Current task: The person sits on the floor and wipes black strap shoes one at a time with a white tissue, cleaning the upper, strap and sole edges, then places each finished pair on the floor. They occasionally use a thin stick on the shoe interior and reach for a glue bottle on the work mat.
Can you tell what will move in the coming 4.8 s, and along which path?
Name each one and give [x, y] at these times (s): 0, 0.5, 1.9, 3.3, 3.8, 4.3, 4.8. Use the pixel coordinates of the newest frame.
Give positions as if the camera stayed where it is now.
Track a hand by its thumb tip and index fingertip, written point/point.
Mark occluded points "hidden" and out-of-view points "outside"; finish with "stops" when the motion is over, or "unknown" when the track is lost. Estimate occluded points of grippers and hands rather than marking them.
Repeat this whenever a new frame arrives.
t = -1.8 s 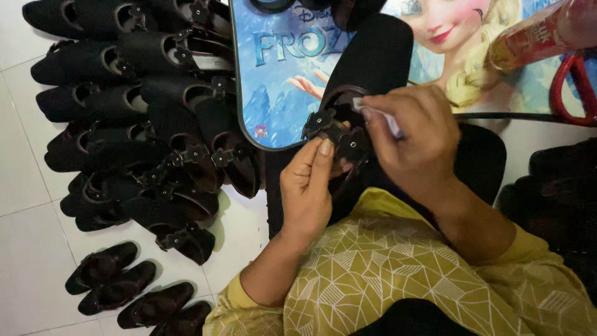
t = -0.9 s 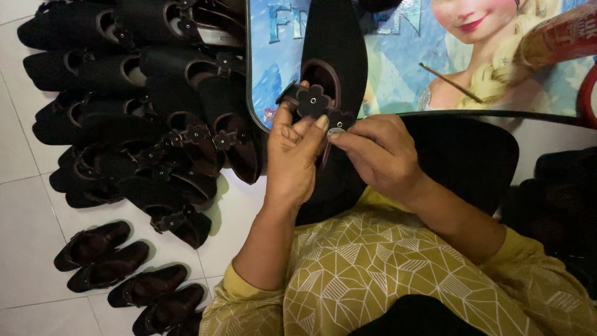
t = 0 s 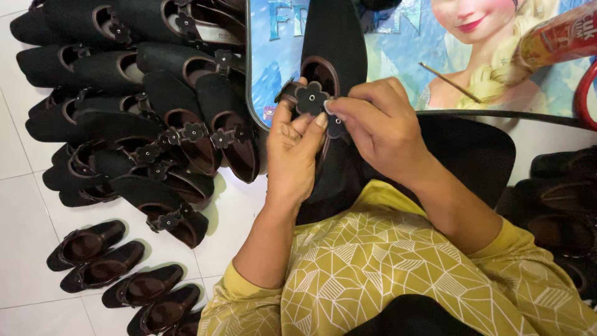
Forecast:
black flower-strap shoe: [331, 93] [326, 94] [341, 123] [333, 108] [346, 118] [358, 149] [344, 153]
white tissue: [329, 106] [354, 118] [426, 53] [405, 138] [398, 124] [408, 125] [326, 141]
left hand: [323, 118]/[305, 81] [313, 114]/[298, 81] [324, 156]/[334, 127] [361, 144]/[358, 107] [384, 136]/[376, 87] [363, 159]/[363, 113] [350, 180]/[349, 171]
right hand: [347, 116]/[341, 106] [362, 127]/[355, 116] [445, 53]/[447, 46] [411, 119]/[410, 112] [377, 119]/[376, 112] [390, 113]/[391, 104] [346, 140]/[338, 133]

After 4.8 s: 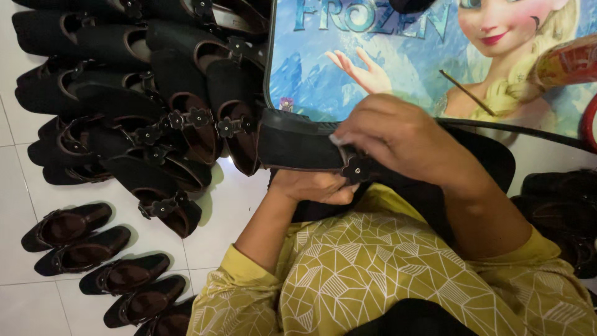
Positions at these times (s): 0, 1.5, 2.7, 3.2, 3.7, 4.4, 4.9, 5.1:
black flower-strap shoe: [350, 154] [350, 124] [361, 110] [383, 120] [382, 116] [358, 105] [376, 105] [376, 107]
white tissue: [336, 140] [474, 155] [407, 132] hidden hidden [427, 192] [392, 214] [394, 215]
left hand: [353, 182]/[353, 173] [355, 146]/[347, 143] [308, 150]/[344, 152] [351, 180]/[354, 147] [343, 174]/[351, 143] [322, 151]/[361, 135] [361, 165]/[356, 121] [362, 165]/[354, 121]
right hand: [356, 141]/[350, 133] [468, 141]/[471, 136] [402, 129]/[412, 122] [378, 190]/[366, 139] [394, 176]/[374, 144] [445, 192]/[463, 177] [400, 191]/[403, 186] [398, 193]/[402, 193]

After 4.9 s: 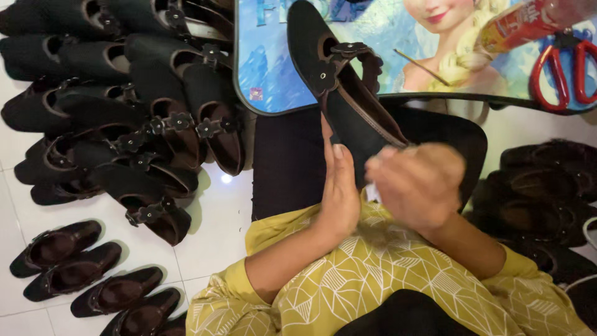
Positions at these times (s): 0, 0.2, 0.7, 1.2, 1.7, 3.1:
black flower-strap shoe: [343, 89] [344, 91] [341, 95] [307, 96] [298, 92] [158, 184]
white tissue: [372, 191] [374, 192] [387, 171] [399, 151] hidden hidden
left hand: [336, 145]/[328, 108] [337, 146]/[327, 109] [327, 147]/[325, 114] [281, 151]/[332, 134] [274, 151]/[308, 135] [222, 206]/[193, 205]
right hand: [377, 169]/[378, 162] [376, 171]/[378, 169] [376, 186]/[375, 186] [411, 146]/[428, 124] [304, 175]/[295, 170] unknown

